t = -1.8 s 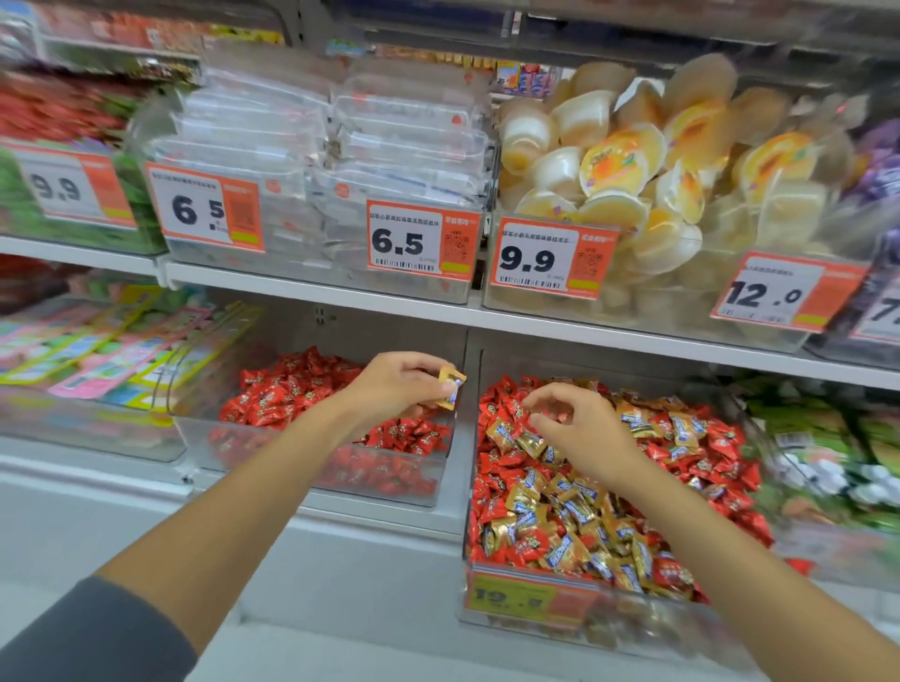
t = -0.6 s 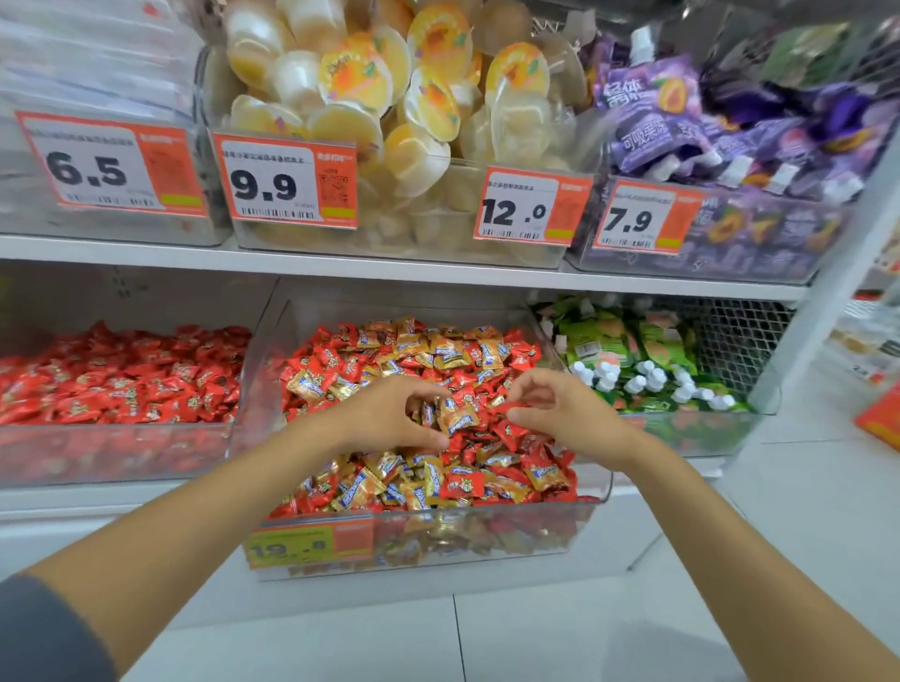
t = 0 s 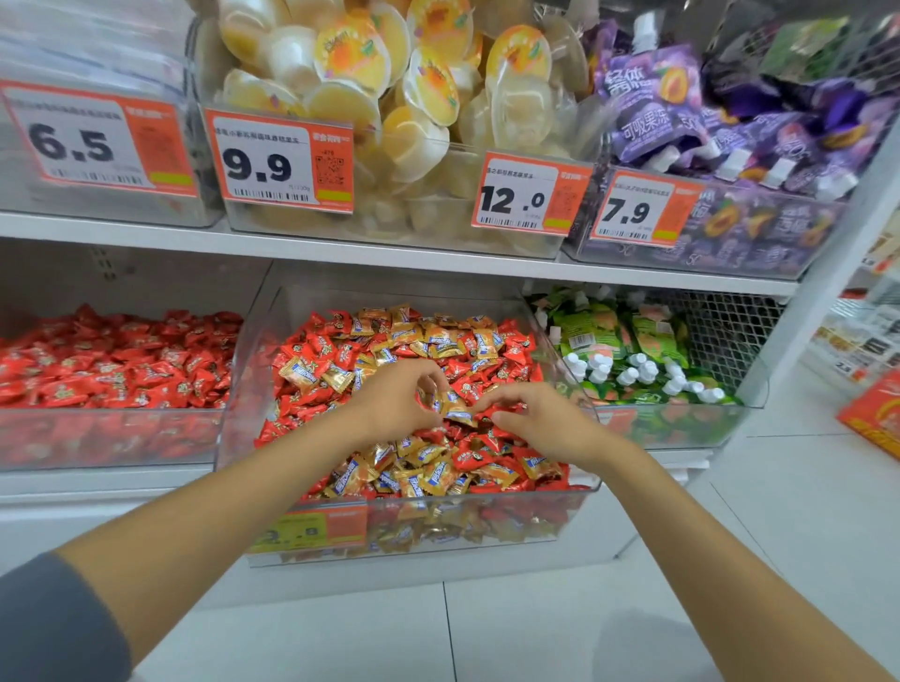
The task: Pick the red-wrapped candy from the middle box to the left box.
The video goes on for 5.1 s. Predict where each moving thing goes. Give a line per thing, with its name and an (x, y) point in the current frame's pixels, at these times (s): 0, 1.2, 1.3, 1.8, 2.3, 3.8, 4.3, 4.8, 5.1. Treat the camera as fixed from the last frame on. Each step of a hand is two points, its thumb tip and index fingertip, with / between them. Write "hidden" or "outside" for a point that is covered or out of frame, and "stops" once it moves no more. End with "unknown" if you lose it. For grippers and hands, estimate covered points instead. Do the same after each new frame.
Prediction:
handful of red-wrapped candies: hidden hidden (550, 385) (529, 376) (510, 367) (586, 373) (596, 370) (584, 369) (582, 368)
handful of red-wrapped candies: hidden hidden hidden hidden (393, 366) (472, 379) (527, 398) (529, 408) (480, 361)
left hand: (446, 421)/(448, 394) (489, 476)/(483, 473) (498, 488)/(496, 484) (407, 370)/(402, 385) (418, 376)/(411, 369) (486, 388)/(487, 386) (555, 442)/(542, 376) (546, 440)/(538, 419) (508, 377)/(495, 364)
right hand: (492, 411)/(474, 413) (520, 385)/(520, 378) (522, 389)/(523, 383) (464, 408)/(479, 393) (491, 373)/(476, 340) (555, 358)/(553, 354) (566, 359)/(567, 354) (560, 360)/(557, 355) (556, 358)/(556, 354)

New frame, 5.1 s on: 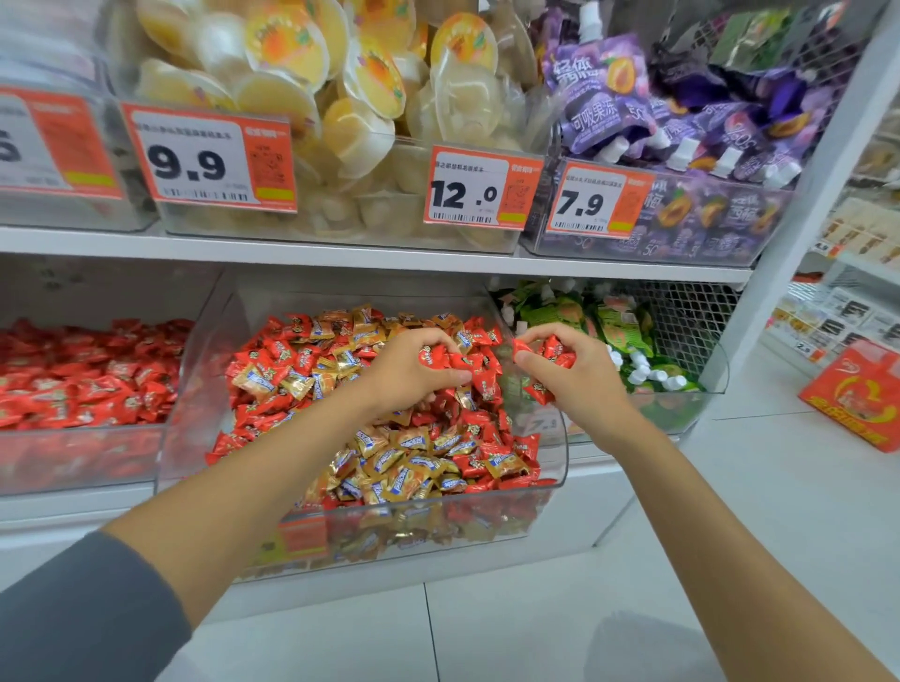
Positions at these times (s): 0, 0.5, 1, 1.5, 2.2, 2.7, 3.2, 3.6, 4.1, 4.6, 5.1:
handful of red-wrapped candies: (543, 363) (379, 364) (90, 319) hidden hidden hidden hidden hidden hidden hidden hidden
handful of red-wrapped candies: (443, 360) (229, 340) outside hidden hidden hidden hidden hidden hidden hidden hidden
handful of red-wrapped candies: hidden hidden hidden hidden hidden hidden hidden hidden (478, 371) (505, 358) (548, 370)
left hand: (471, 375)/(458, 362) (273, 359)/(260, 343) outside outside (322, 400)/(317, 380) (379, 428)/(379, 407) (406, 421)/(409, 401) (402, 417)/(407, 398) (401, 404)/(404, 389) (440, 369)/(439, 375) (484, 403)/(472, 405)
right hand: (517, 354)/(517, 349) (344, 365)/(347, 363) (68, 338)/(71, 333) (67, 369)/(83, 305) (394, 406)/(385, 391) (476, 421)/(452, 410) (464, 418)/(455, 398) (481, 382)/(465, 382) (471, 386)/(463, 374) (483, 357)/(479, 340) (529, 366)/(527, 350)

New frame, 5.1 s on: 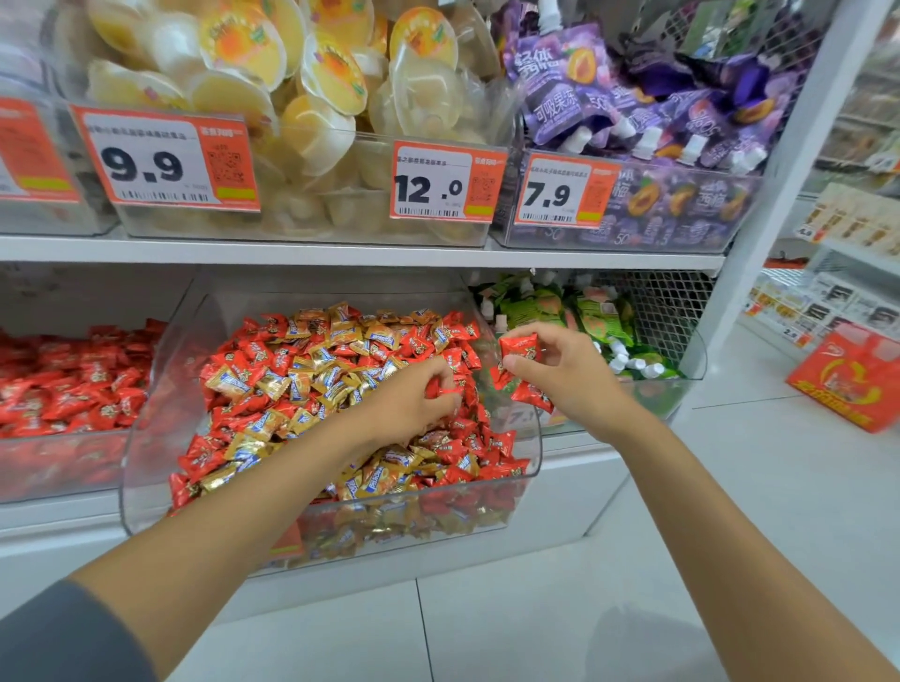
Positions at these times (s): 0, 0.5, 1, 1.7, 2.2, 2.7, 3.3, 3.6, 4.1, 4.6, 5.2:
handful of red-wrapped candies: (519, 361) (518, 365) (404, 359) hidden hidden hidden hidden hidden hidden hidden hidden
handful of red-wrapped candies: (444, 388) (440, 419) (303, 352) hidden hidden hidden hidden hidden hidden hidden hidden
gold-wrapped candy: hidden hidden hidden hidden hidden outside (246, 323) hidden hidden hidden hidden
handful of red-wrapped candies: hidden hidden hidden hidden hidden hidden hidden hidden hidden (425, 350) (364, 364)
left hand: (459, 396)/(448, 399) (462, 442)/(451, 436) (342, 346)/(334, 358) outside outside outside (73, 374)/(57, 342) (291, 376)/(284, 350) (493, 441)/(483, 383) (456, 358)/(443, 358) (384, 343)/(384, 350)
right hand: (501, 358)/(498, 342) (502, 361)/(496, 348) (386, 371)/(389, 372) outside/(51, 298) outside outside (228, 329)/(240, 302) (435, 359)/(429, 345) (516, 371)/(509, 374) (530, 371)/(519, 376) (430, 463)/(441, 464)

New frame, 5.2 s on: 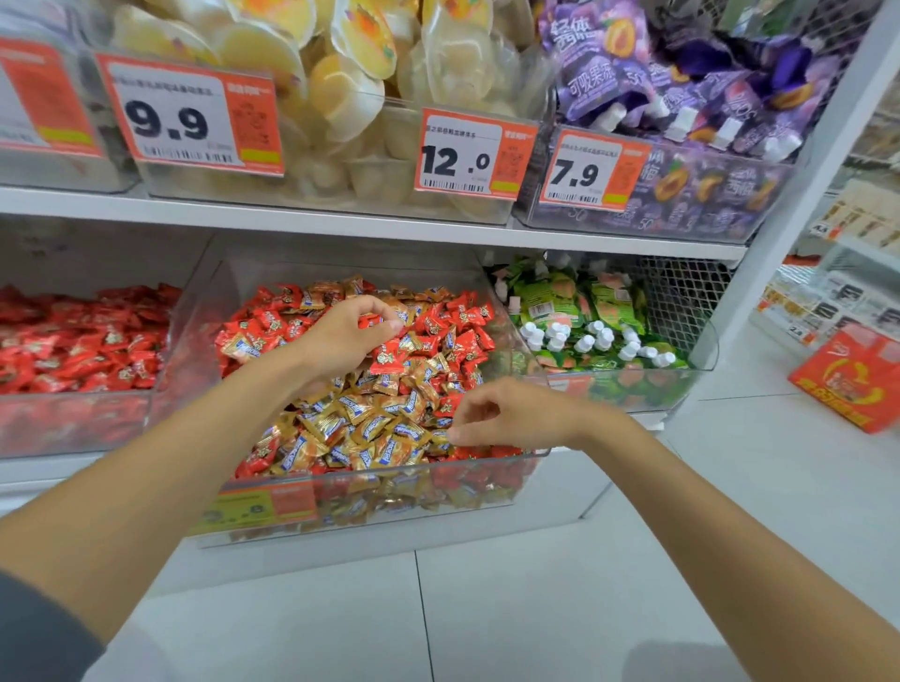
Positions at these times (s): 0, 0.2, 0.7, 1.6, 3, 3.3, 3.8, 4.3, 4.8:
handful of red-wrapped candies: (380, 337) (373, 344) (359, 354) (474, 388) (394, 328) (366, 332) (347, 349) stops
handful of red-wrapped candies: hidden hidden (484, 403) (570, 370) (511, 376) (479, 392) (467, 414) (461, 387) (445, 385)
left hand: (401, 318)/(401, 325) (394, 322)/(392, 330) (384, 336)/(393, 340) (512, 419)/(505, 393) (412, 338)/(408, 325) (384, 336)/(375, 311) (368, 356)/(360, 334) (368, 355)/(358, 332) (360, 354)/(350, 337)
right hand: (444, 438)/(453, 440) (446, 435)/(468, 447) (461, 396)/(479, 408) (542, 347)/(556, 363) (496, 365)/(470, 351) (487, 404)/(471, 377) (442, 449)/(427, 385) (452, 392)/(433, 339) (434, 392)/(418, 370)

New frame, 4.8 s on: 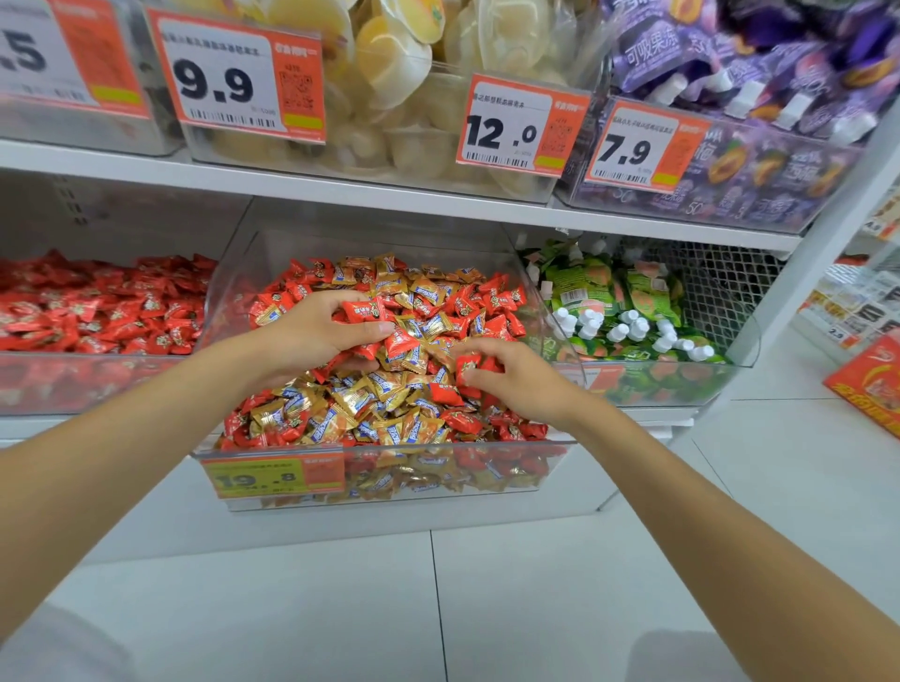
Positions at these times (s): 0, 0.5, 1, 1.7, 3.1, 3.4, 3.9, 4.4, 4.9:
handful of red-wrapped candies: (374, 323) (373, 328) (364, 329) (183, 267) hidden hidden hidden hidden hidden
handful of red-wrapped candies: (475, 367) (465, 392) (460, 384) (346, 300) hidden hidden hidden hidden hidden
handful of red-wrapped candies: hidden hidden hidden hidden hidden hidden (254, 298) (174, 287) (186, 288)
left hand: (393, 331)/(381, 314) (396, 333)/(381, 308) (386, 334)/(372, 306) (211, 274)/(199, 278) (333, 408)/(340, 375) (328, 419)/(351, 381) (258, 251)/(280, 254) (167, 226)/(204, 271) (188, 220)/(191, 282)
right hand: (464, 373)/(448, 350) (444, 415)/(439, 398) (430, 398)/(428, 393) (306, 303)/(318, 322) (444, 341)/(434, 343) (466, 351)/(457, 352) (378, 369)/(364, 366) (227, 414)/(242, 360) (289, 332)/(284, 319)

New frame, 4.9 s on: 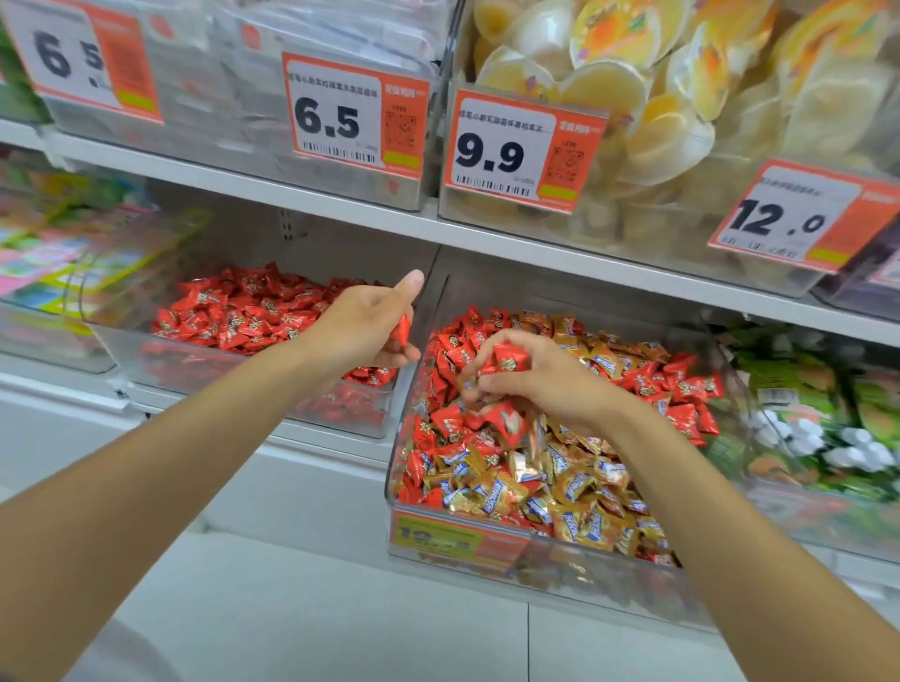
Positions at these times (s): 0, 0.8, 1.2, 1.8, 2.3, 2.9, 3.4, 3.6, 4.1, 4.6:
handful of red-wrapped candies: (506, 368) (529, 390) (435, 428) (503, 375) (522, 386) (519, 429) (483, 384) (442, 410) (473, 351) (484, 350)
left hand: (419, 269)/(407, 325) (455, 352)/(424, 347) (448, 360)/(424, 349) (452, 358)/(426, 350) (452, 359)/(424, 353) (451, 359)/(425, 352) (450, 358)/(425, 351) (448, 359)/(424, 352) (450, 359)/(418, 355) (446, 357)/(416, 359)
right hand: (478, 386)/(477, 373) (502, 411)/(513, 409) (401, 483)/(419, 406) (469, 376)/(462, 366) (487, 401)/(486, 396) (493, 455)/(483, 443) (466, 399)/(447, 380) (416, 430)/(419, 407) (444, 366)/(459, 342) (467, 378)/(467, 360)

